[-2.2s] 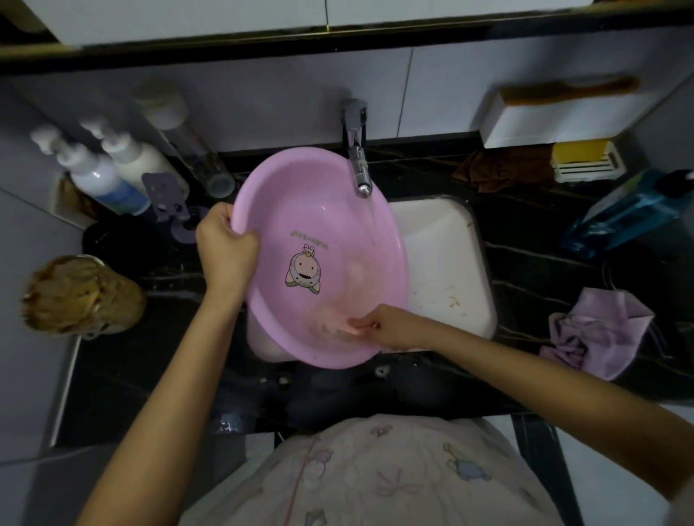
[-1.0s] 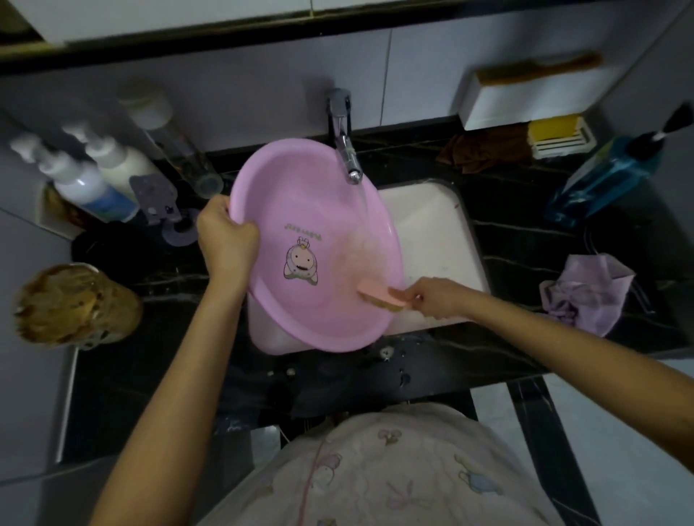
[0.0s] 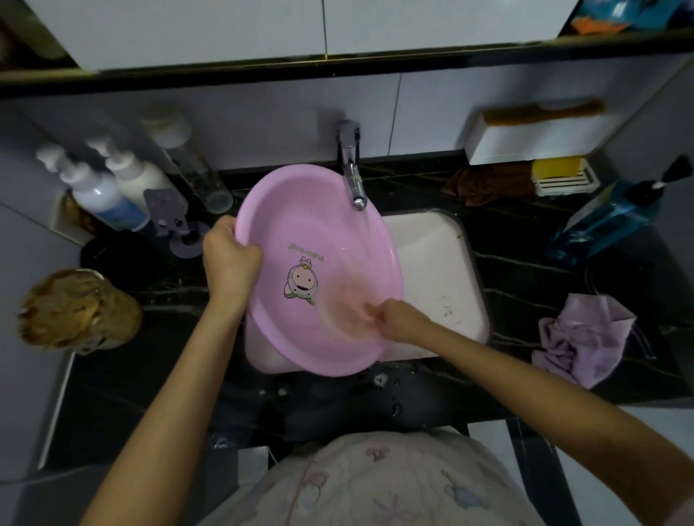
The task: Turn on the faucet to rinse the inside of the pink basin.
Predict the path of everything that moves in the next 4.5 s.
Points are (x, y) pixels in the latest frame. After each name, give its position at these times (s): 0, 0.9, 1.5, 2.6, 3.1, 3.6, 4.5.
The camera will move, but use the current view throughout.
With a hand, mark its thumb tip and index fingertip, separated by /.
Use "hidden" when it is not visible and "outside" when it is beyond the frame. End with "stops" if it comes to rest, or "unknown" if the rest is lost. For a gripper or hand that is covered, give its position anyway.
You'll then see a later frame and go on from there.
pink-handled scrub brush: (377, 314) (412, 221) (395, 262) (288, 300) (351, 351) (377, 246) (271, 234)
left hand: (245, 247)/(250, 231) (244, 249)/(248, 232) (245, 248)/(249, 231) (228, 215)/(245, 241) (226, 229)/(237, 253) (229, 250)/(238, 221) (240, 248)/(243, 227)
right hand: (374, 315)/(365, 305) (405, 227)/(384, 213) (368, 265)/(386, 268) (276, 287)/(263, 293) (342, 347)/(323, 359) (360, 251)/(363, 244) (266, 244)/(280, 216)

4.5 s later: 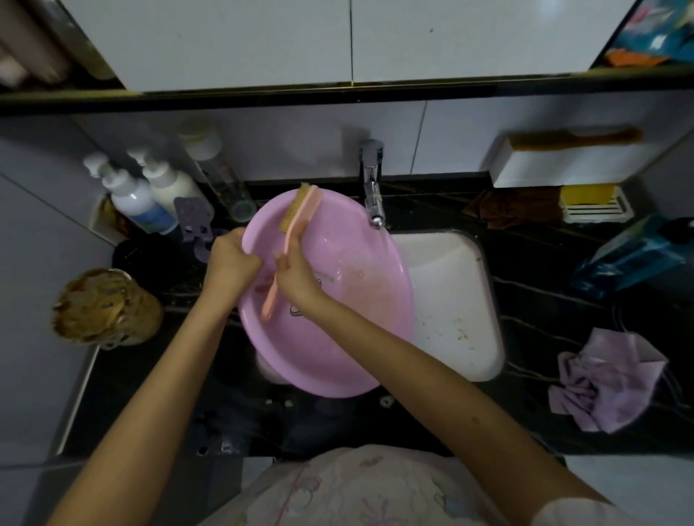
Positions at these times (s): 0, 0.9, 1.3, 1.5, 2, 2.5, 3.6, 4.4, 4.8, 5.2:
pink plastic basin: (329, 291) (325, 294) (325, 292) (325, 294) (323, 295) (328, 305) (455, 264) (446, 263) (458, 287) (459, 304)
pink-handled scrub brush: (290, 247) (362, 284) (408, 294) (386, 338) (328, 329) (426, 321) (515, 230) (528, 270) (551, 281) (564, 266)
left hand: (258, 260)/(263, 239) (249, 262)/(258, 237) (249, 264)/(259, 241) (248, 269)/(257, 245) (247, 270)/(253, 250) (252, 285)/(257, 267) (362, 295)/(363, 299) (406, 295)/(378, 271) (393, 248)/(383, 255) (394, 289)/(380, 264)
right hand: (283, 257)/(299, 230) (372, 291)/(352, 264) (400, 301)/(384, 282) (398, 348)/(379, 334) (322, 337)/(318, 321) (416, 317)/(425, 316) (502, 256)/(511, 237) (496, 282)/(510, 279) (529, 280)/(525, 298) (536, 257)/(542, 263)

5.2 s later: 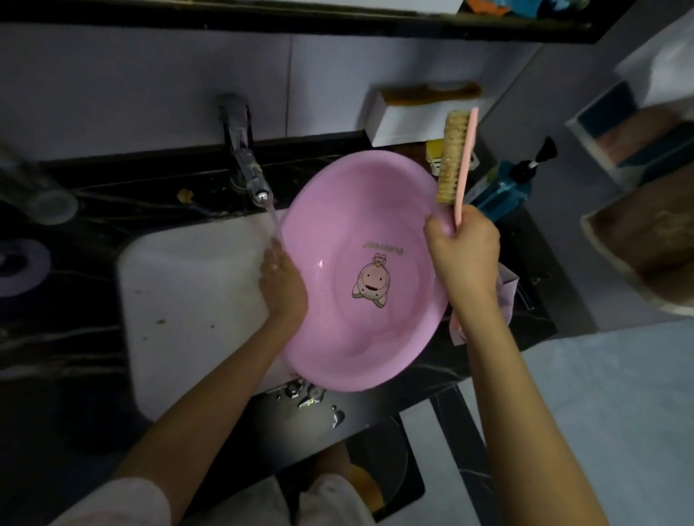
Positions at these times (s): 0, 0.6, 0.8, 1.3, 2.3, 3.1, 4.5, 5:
pink plastic basin: (365, 271) (359, 271) (362, 266) (361, 268) (348, 264) (356, 253) (352, 266) (348, 274)
pink-handled scrub brush: (458, 217) (451, 212) (447, 225) (460, 217) (444, 238) (443, 204) (449, 255) (455, 252)
left hand: (293, 269)/(271, 245) (295, 281)/(268, 258) (291, 244)/(278, 250) (313, 285)/(304, 247) (297, 307)/(267, 278) (315, 290)/(291, 258) (326, 312)/(321, 281) (267, 273)/(252, 250)
right hand: (434, 212)/(438, 217) (431, 217)/(434, 221) (432, 221)/(436, 231) (437, 206)/(440, 220) (418, 238)/(422, 246) (416, 200)/(419, 218) (434, 245)/(435, 255) (445, 238)/(446, 253)

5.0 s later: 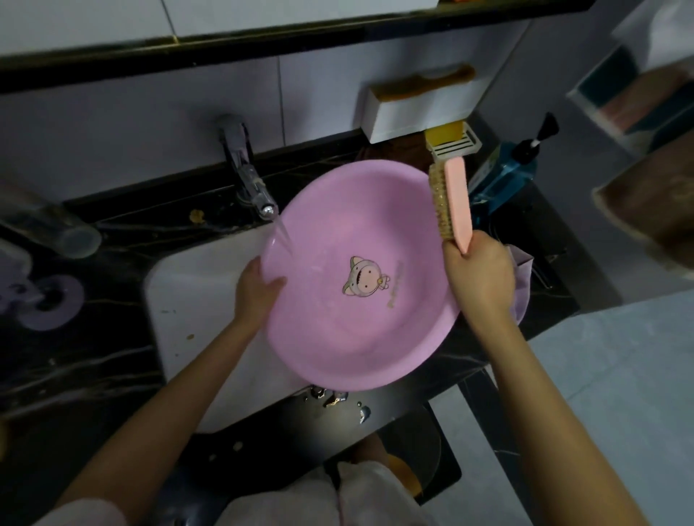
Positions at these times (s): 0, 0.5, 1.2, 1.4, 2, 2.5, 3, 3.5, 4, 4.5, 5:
pink plastic basin: (360, 275) (279, 296) (249, 299) (250, 300) (239, 299) (227, 304) stops
pink-handled scrub brush: (463, 244) (384, 266) (329, 284) (303, 224) (304, 356) (307, 323) (290, 268) (296, 245) (297, 346) (267, 382) (295, 259)
left hand: (282, 281)/(266, 261) (180, 270)/(175, 233) (140, 270)/(138, 205) (140, 266)/(139, 204) (126, 263)/(115, 207) (107, 267)/(115, 204) (108, 269)/(116, 206) (105, 272)/(112, 208) (104, 270)/(111, 205) (105, 273)/(113, 209) (104, 273)/(94, 206)
right hand: (451, 231)/(454, 245) (370, 260)/(373, 254) (310, 292)/(297, 283) (289, 232)/(291, 221) (289, 372)/(273, 363) (294, 327)/(276, 314) (288, 276)/(255, 257) (287, 246)/(273, 236) (297, 347)/(290, 339) (251, 388)/(231, 392) (281, 271)/(287, 260)

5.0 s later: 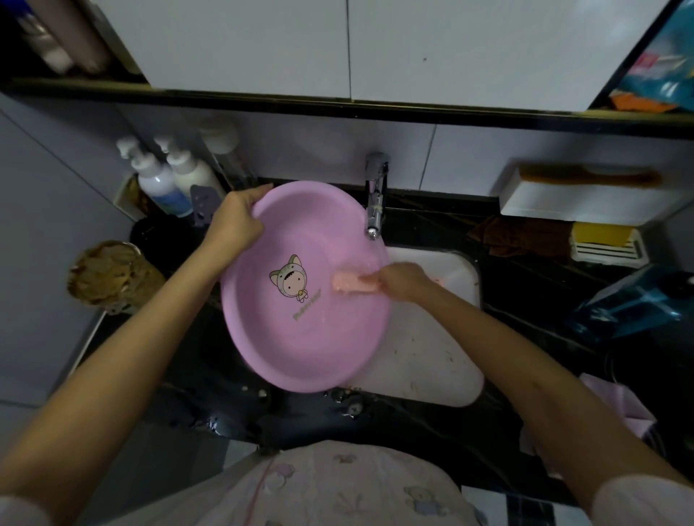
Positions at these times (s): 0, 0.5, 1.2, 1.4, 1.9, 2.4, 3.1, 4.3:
pink plastic basin: (306, 286) (308, 291) (349, 313) (380, 323) (406, 316) (409, 314) (400, 311) (397, 322)
pink-handled scrub brush: (380, 282) (397, 312) (467, 311) (504, 295) (504, 261) (486, 254) (491, 284) (528, 358)
left hand: (251, 225)/(268, 185) (248, 239)/(264, 196) (274, 283)/(282, 264) (308, 307)/(302, 291) (381, 302)/(389, 274) (389, 327)/(401, 297) (389, 367)/(404, 338) (329, 279)/(330, 269)
right hand: (362, 284)/(374, 279) (384, 321)/(396, 304) (444, 318)/(451, 304) (471, 306)/(472, 289) (474, 283)/(468, 265) (460, 282)/(478, 245) (457, 308)/(472, 271) (500, 351)/(496, 346)

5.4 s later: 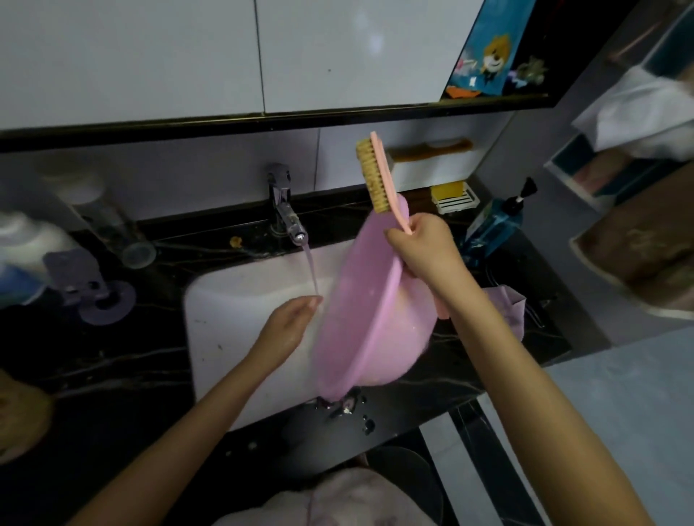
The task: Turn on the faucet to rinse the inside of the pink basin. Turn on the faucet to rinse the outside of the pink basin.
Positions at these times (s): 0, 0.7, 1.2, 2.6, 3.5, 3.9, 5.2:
pink plastic basin: (374, 304) (351, 260) (374, 294) (341, 333) (328, 326) stops
pink-handled scrub brush: (403, 220) (478, 291) (462, 340) (412, 318) (324, 286) (334, 295) (317, 297)
left hand: (319, 298)/(328, 298) (304, 279)/(315, 268) (325, 321)/(329, 302) (308, 355)/(289, 354) (314, 338)/(295, 309) (309, 333)/(291, 307) (305, 333)/(266, 307)
right hand: (389, 230)/(390, 234) (469, 279)/(453, 289) (455, 326)/(444, 327) (406, 322)/(402, 306) (332, 286)/(315, 283) (349, 291)/(331, 296) (320, 297)/(308, 302)

